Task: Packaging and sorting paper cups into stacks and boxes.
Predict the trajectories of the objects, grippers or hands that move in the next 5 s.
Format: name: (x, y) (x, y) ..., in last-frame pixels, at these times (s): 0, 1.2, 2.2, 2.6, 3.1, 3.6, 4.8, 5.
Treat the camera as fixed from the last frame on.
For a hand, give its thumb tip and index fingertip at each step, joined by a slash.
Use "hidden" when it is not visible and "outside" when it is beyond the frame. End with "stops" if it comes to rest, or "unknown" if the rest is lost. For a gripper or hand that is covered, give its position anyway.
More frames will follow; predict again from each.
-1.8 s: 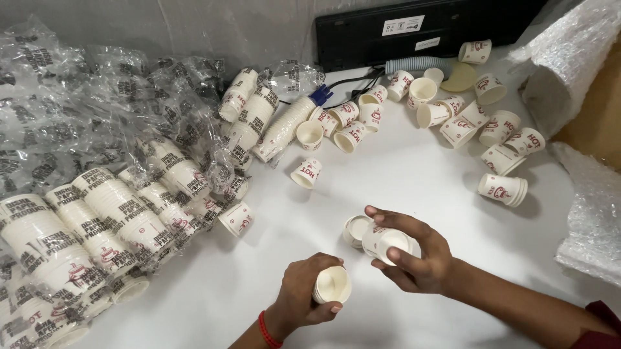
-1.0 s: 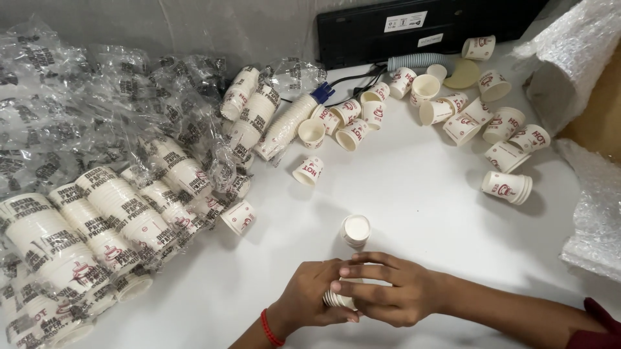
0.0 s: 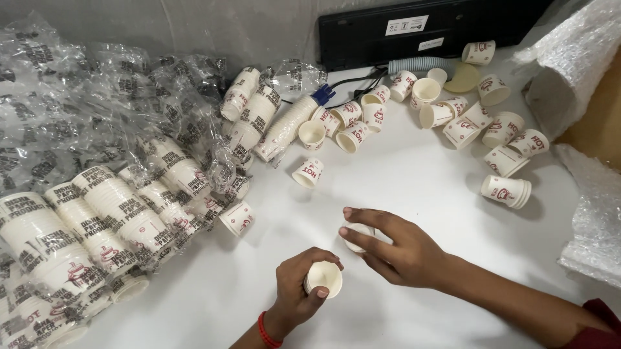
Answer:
stack of nested paper cups: (323, 279) (322, 284) (333, 289) (328, 289) (319, 277) (318, 272) (308, 256) (307, 256)
short stack of paper cups: (506, 191) (506, 191) (506, 191) (506, 191) (506, 191) (506, 191) (548, 117) (552, 88)
white paper cup with red print: hidden (357, 277) (357, 230) (357, 230) (357, 230) hidden hidden hidden
white paper cup with red print: hidden hidden hidden (348, 289) (382, 263) (358, 230) stops
left hand: (328, 285)/(335, 261) (340, 299)/(323, 253) (352, 307)/(342, 265) (353, 305)/(337, 261) (325, 280)/(314, 250) (319, 268)/(314, 244) (291, 229)/(302, 224) (291, 228)/(302, 224)
right hand: (361, 250)/(348, 227) (359, 287)/(366, 289) (351, 307)/(351, 297) (364, 297)/(377, 296) (379, 275)/(388, 274) (361, 247)/(358, 229) (544, 141)/(538, 121) (536, 113)/(534, 96)

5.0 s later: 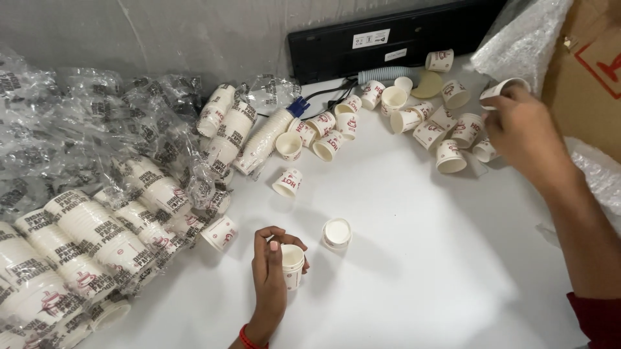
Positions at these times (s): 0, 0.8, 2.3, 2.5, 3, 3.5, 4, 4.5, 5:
stack of nested paper cups: (291, 266) (291, 263) (294, 266) (293, 267) (295, 267) (295, 269) (294, 268) (291, 290) (311, 298)
short stack of paper cups: (503, 94) (472, 122) (442, 137) (435, 129) (395, 118) (362, 112) (379, 109) (294, 277) hidden
left hand: (273, 239)/(284, 235) (275, 238)/(285, 234) (277, 242)/(288, 236) (277, 242)/(288, 236) (279, 243)/(288, 238) (280, 245)/(290, 240) (276, 244)/(289, 239) (275, 295)/(300, 257) (329, 317)/(318, 272)
right hand: (492, 117)/(488, 102) (451, 165)/(448, 128) (429, 148)/(441, 133) (420, 140)/(436, 131) (376, 137)/(397, 119) (350, 120)/(370, 102) (375, 118)/(384, 96) (317, 308)/(285, 297) (336, 310)/(303, 300)

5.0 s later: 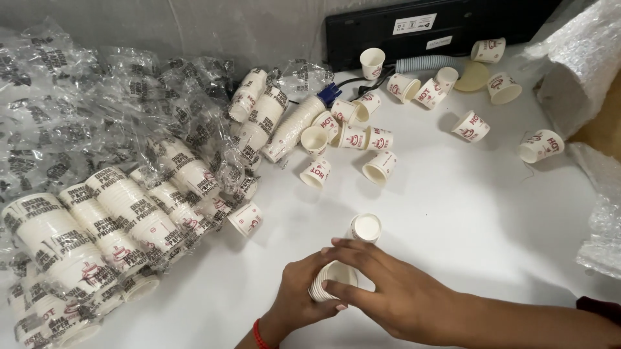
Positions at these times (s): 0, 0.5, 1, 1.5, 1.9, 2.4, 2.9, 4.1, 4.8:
stack of nested paper cups: (332, 283) (327, 293) (310, 253) (312, 253) (316, 255) (335, 305) (324, 298) (327, 303) (320, 300)
white paper cup with red print: hidden (351, 288) (398, 169) (391, 201) (366, 227) (361, 230) (361, 230) hidden hidden
white paper cup with red print: hidden hidden hidden hidden hidden hidden (350, 293) (354, 229) (354, 229)
left hand: (349, 303)/(340, 259) (349, 312)/(343, 269) (316, 255)/(319, 234) (320, 258)/(320, 236) (326, 261)/(324, 238) (359, 328)/(341, 288) (349, 320)/(343, 277) (353, 325)/(338, 278) (349, 319)/(336, 275)
right hand: (357, 297)/(325, 284) (382, 297)/(368, 280) (402, 182)/(386, 160) (381, 223)/(386, 190) (357, 251)/(366, 225) (360, 311)/(373, 306) (371, 301)/(359, 297) (348, 310)/(351, 302) (358, 300)/(344, 298)

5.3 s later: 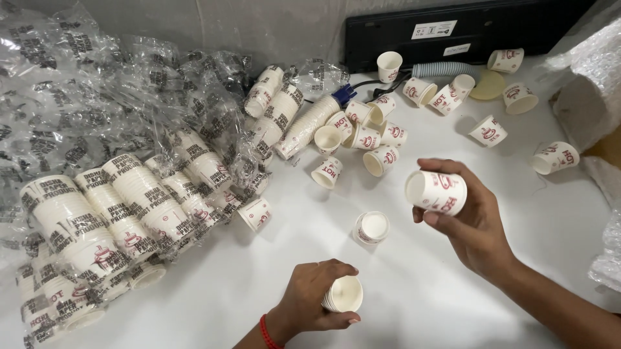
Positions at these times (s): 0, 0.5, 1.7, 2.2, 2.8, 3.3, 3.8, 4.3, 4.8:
stack of nested paper cups: (343, 295) (344, 297) (344, 313) (338, 307) (343, 304) (343, 295) (340, 298) (331, 300) (340, 303)
white paper cup with red print: (436, 192) (405, 191) (369, 234) (369, 234) hidden hidden hidden hidden hidden
white paper cup with red print: hidden hidden hidden (356, 305) (392, 222) (373, 235) (373, 235) (373, 235) hidden
white paper cup with red print: hidden hidden hidden hidden hidden hidden hidden (353, 293) (392, 234)
left hand: (365, 318)/(351, 273) (365, 323)/(353, 276) (365, 344)/(349, 292) (365, 327)/(351, 284) (362, 326)/(353, 284) (363, 328)/(353, 274) (363, 336)/(356, 270) (362, 328)/(347, 277) (363, 332)/(348, 286)
right hand: (426, 221)/(423, 173) (419, 190)/(422, 168) (369, 332)/(382, 316) (371, 331)/(370, 324) (387, 244)/(386, 223) (374, 286)/(368, 273) (362, 329)/(365, 324) (368, 312)/(379, 310) (387, 249)/(388, 224)

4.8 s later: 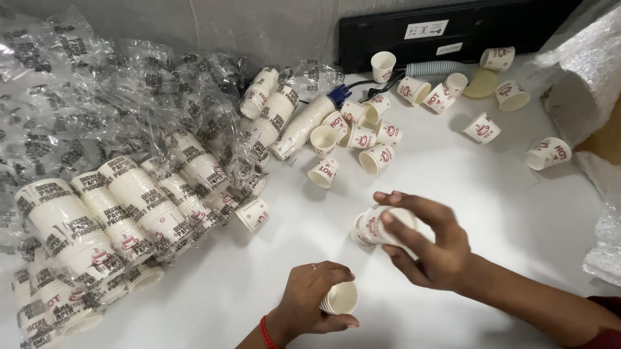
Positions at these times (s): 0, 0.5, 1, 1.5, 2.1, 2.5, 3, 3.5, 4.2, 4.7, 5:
stack of nested paper cups: (339, 297) (339, 294) (332, 299) (334, 293) (336, 293) (338, 296) (336, 302) (330, 299) (339, 302) (335, 300) (335, 309)
white paper cup with red print: (388, 225) (368, 226) (368, 226) (368, 226) hidden hidden hidden hidden hidden hidden hidden
white paper cup with red print: hidden hidden (356, 297) (399, 265) (367, 225) (368, 225) (368, 225) (368, 225) hidden hidden hidden
white paper cup with red print: hidden hidden hidden hidden hidden hidden (363, 297) (354, 300) (364, 226) stops
right hand: (384, 241)/(384, 214) (366, 298)/(365, 287) (369, 310)/(380, 303) (386, 282)/(391, 280) (364, 257)/(357, 232) (354, 313)/(356, 306) (364, 311)/(381, 302) (357, 307)/(360, 302) (355, 243)/(343, 216) (347, 323)/(360, 313) (366, 317)/(368, 309)

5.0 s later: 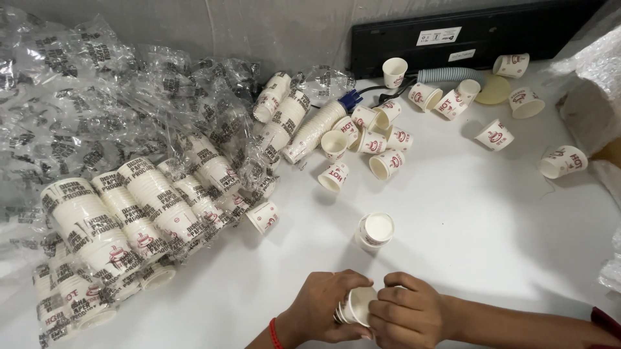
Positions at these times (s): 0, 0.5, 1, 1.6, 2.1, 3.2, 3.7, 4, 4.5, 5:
white paper cup with red print: (360, 306) (373, 290) (396, 276) (390, 218) (389, 233) (388, 230) (388, 230) (388, 230) hidden hidden
white paper cup with red print: hidden hidden hidden hidden hidden (355, 294) (358, 296) (394, 278) (387, 238) (406, 248)
left hand: (375, 336)/(366, 281) (364, 314)/(356, 283) (368, 320)/(363, 292) (370, 322)/(367, 303) (368, 314)/(363, 293) (360, 321)/(357, 270) (367, 326)/(364, 273) (369, 328)/(367, 282) (371, 324)/(367, 287) (368, 323)/(364, 289)
right hand: (374, 320)/(377, 313) (364, 311)/(361, 309) (388, 285)/(386, 287) (382, 239)/(380, 203) (378, 249)/(375, 220) (373, 318)/(382, 319) (378, 310)/(386, 314) (400, 295)/(414, 296) (377, 256)/(378, 227) (389, 258)/(393, 240)

